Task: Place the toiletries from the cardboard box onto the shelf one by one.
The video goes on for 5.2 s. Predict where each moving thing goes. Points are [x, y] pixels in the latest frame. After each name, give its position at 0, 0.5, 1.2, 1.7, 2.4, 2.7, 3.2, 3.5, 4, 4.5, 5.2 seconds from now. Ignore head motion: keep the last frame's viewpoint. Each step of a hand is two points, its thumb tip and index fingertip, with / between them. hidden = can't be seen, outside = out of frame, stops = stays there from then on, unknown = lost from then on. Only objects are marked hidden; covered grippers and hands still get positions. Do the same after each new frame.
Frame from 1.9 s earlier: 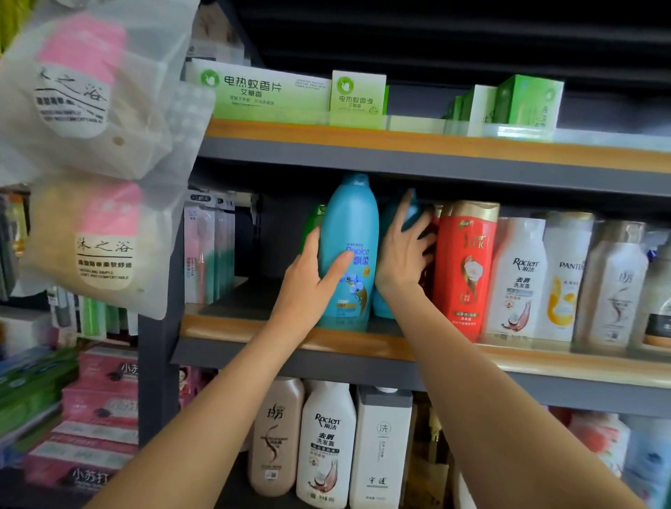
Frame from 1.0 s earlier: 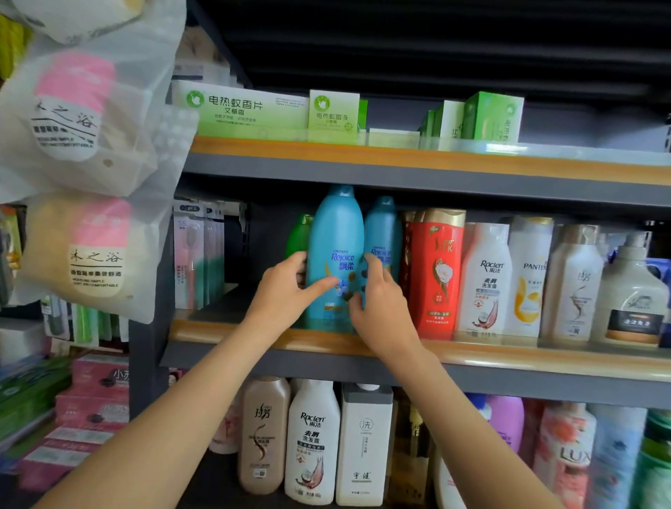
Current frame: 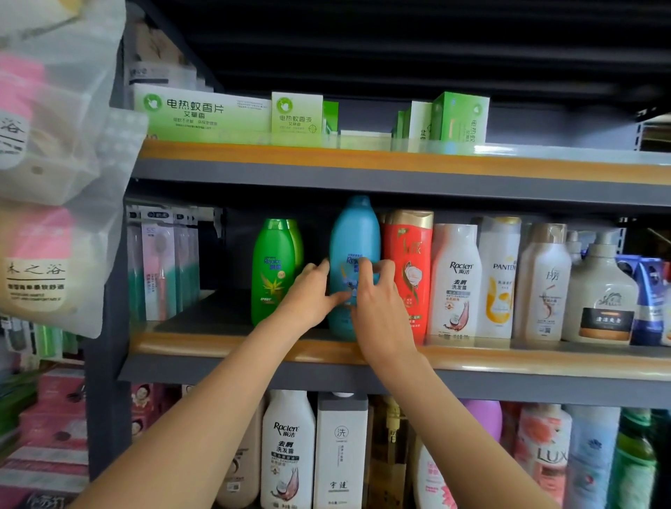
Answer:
green Rejoice shampoo bottle: [274, 271] [273, 276] [270, 276] [274, 276] [288, 278] stops
green Rejoice shampoo bottle: [297, 252] [295, 268] hidden hidden hidden hidden hidden hidden hidden hidden hidden
left hand: [349, 293]/[334, 256] [272, 265]/[270, 234] [257, 236]/[283, 245] [261, 235]/[294, 259] [276, 233]/[283, 244] [297, 263]/[278, 219] [294, 289]/[278, 239] [292, 291]/[278, 244] [285, 275]/[280, 225] [302, 298]/[290, 240] [298, 301]/[289, 241]
right hand: [363, 310]/[360, 260] [331, 291]/[329, 269] [237, 289]/[309, 248] [253, 289]/[289, 257] [301, 289]/[311, 288] [310, 264]/[308, 222] [291, 259]/[294, 201] [290, 260]/[292, 210] [332, 285]/[325, 250] [359, 310]/[358, 278] [338, 301]/[366, 271]

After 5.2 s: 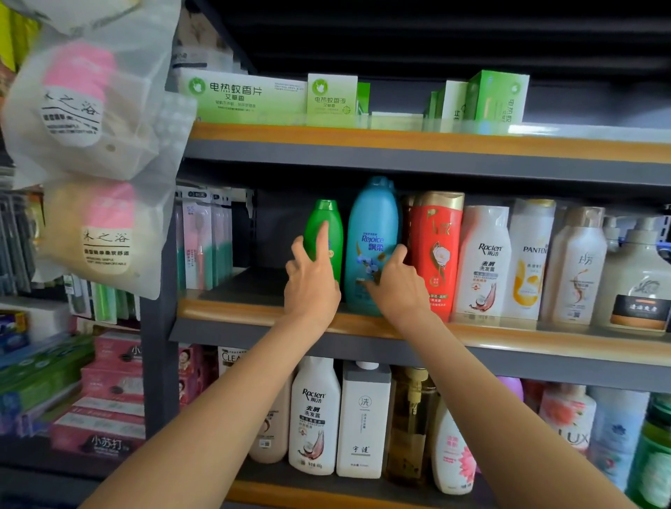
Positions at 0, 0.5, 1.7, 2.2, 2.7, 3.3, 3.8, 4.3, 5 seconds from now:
beige shampoo bottle: [273, 420] [273, 420] [273, 420] [273, 420] [266, 395] [255, 391] [247, 395] [238, 391] [224, 384]
pale pink shampoo bottle: hidden hidden hidden hidden hidden [274, 356] [274, 356] [274, 356] [258, 382]
left hand: [328, 277]/[321, 220] [329, 276]/[318, 220] [301, 331]/[312, 299] [266, 444]/[265, 404] [263, 410]/[245, 359] [259, 405]/[247, 367] [242, 400]/[237, 367] [257, 410]/[211, 381] [244, 413]/[190, 396]
right hand: [365, 279]/[393, 251] [345, 249]/[384, 184] [399, 337]/[384, 314] [338, 451]/[327, 424] [284, 402]/[292, 350] [262, 407]/[284, 355] [248, 404]/[271, 380] [255, 437]/[262, 420] [260, 350]/[286, 338]

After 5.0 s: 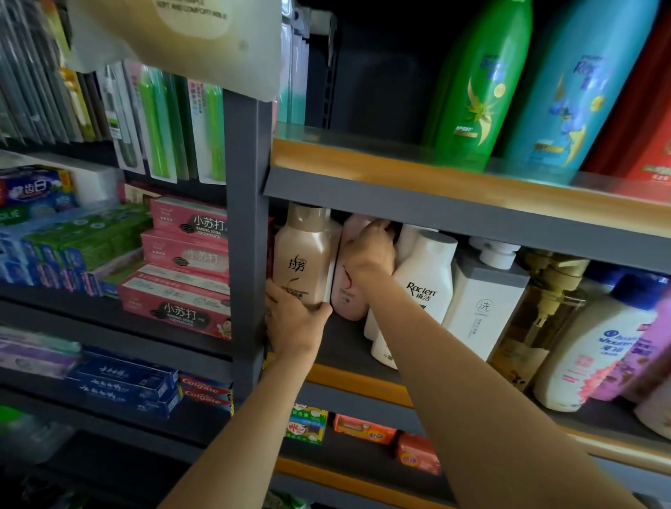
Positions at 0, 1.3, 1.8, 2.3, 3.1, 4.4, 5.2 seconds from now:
beige shampoo bottle: [304, 268] [313, 272] [311, 271] [311, 271] [326, 275] [356, 278] [356, 278]
pale pink shampoo bottle: [351, 269] hidden hidden [354, 274] [346, 228] stops
left hand: [327, 301]/[265, 276] [338, 311]/[287, 286] [338, 310]/[287, 286] [337, 310]/[286, 285] [342, 311]/[300, 288] [310, 311]/[283, 284] [305, 313]/[279, 280]

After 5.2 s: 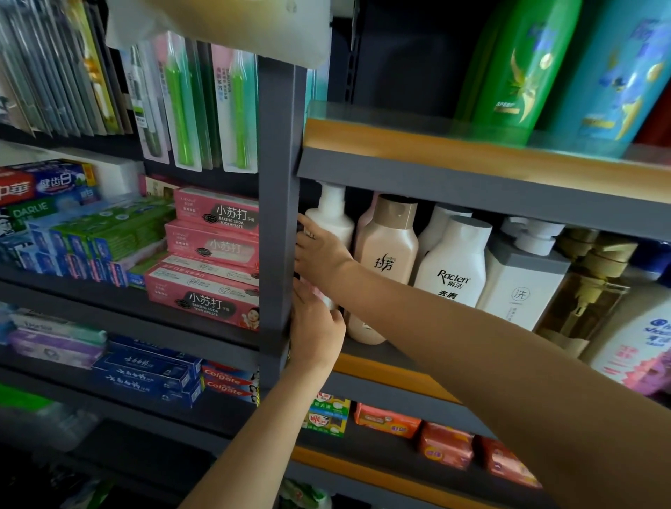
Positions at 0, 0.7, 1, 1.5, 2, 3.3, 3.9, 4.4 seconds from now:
white Clear pump bottle: [326, 247] [321, 255] [318, 261] [317, 267] stops
left hand: [330, 303]/[303, 269] [340, 336]/[308, 295] [352, 344]/[328, 298] [386, 318]/[361, 266] [411, 302]/[370, 246] [416, 310]/[432, 262] [424, 324]/[428, 275] [426, 337]/[430, 288]
right hand: [311, 277]/[286, 252] [316, 276]/[275, 264] [349, 309]/[331, 285] [380, 260]/[415, 211] [373, 247]/[416, 200] [450, 253]/[476, 212] [449, 254]/[461, 227] [462, 255]/[465, 224]

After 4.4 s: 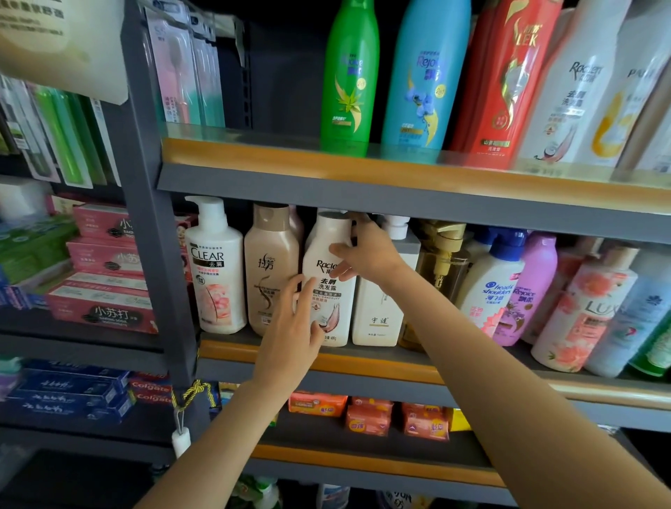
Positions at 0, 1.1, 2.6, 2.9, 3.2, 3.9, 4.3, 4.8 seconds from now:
left hand: [316, 320]/[315, 277] [324, 334]/[345, 299] [336, 371]/[351, 334] [367, 347]/[386, 310] [437, 345]/[456, 304] [430, 353]/[449, 325] [470, 326]/[494, 299] [477, 335]/[499, 300]
right hand: [335, 246]/[342, 218] [361, 255]/[403, 234] [393, 317]/[402, 318] [446, 290]/[446, 294] [488, 293]/[511, 285] [452, 325]/[484, 315] [537, 257]/[565, 248] [534, 240]/[548, 247]

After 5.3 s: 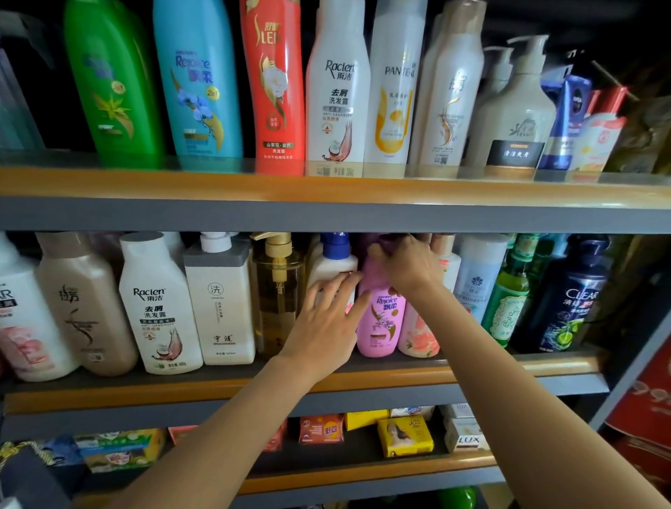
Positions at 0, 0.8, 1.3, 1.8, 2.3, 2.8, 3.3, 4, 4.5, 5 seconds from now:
pink Rejoice shampoo bottle: [382, 302] [346, 323] [320, 353] [318, 350] [318, 344] [328, 339] [392, 292] [385, 302] [381, 300] [382, 293]
pink Rejoice shampoo bottle: hidden [375, 262] [370, 275] [370, 282] [374, 286] [379, 280] [377, 240] stops
left hand: [341, 339]/[360, 296] [380, 322]/[352, 290] [347, 352]/[333, 320] [342, 345]/[331, 315] [346, 340]/[333, 306] [350, 334]/[344, 304] [417, 301]/[392, 265] [374, 325]/[354, 337] [370, 325]/[354, 339] [408, 321]/[396, 332]
right hand: [372, 247]/[382, 255] [380, 229]/[367, 265] [363, 259]/[393, 234] [359, 271]/[378, 244] [358, 257]/[388, 244] [378, 286]/[398, 258] [421, 261]/[403, 274] [391, 294]/[403, 311] [383, 345]/[398, 339] [437, 318]/[453, 332]

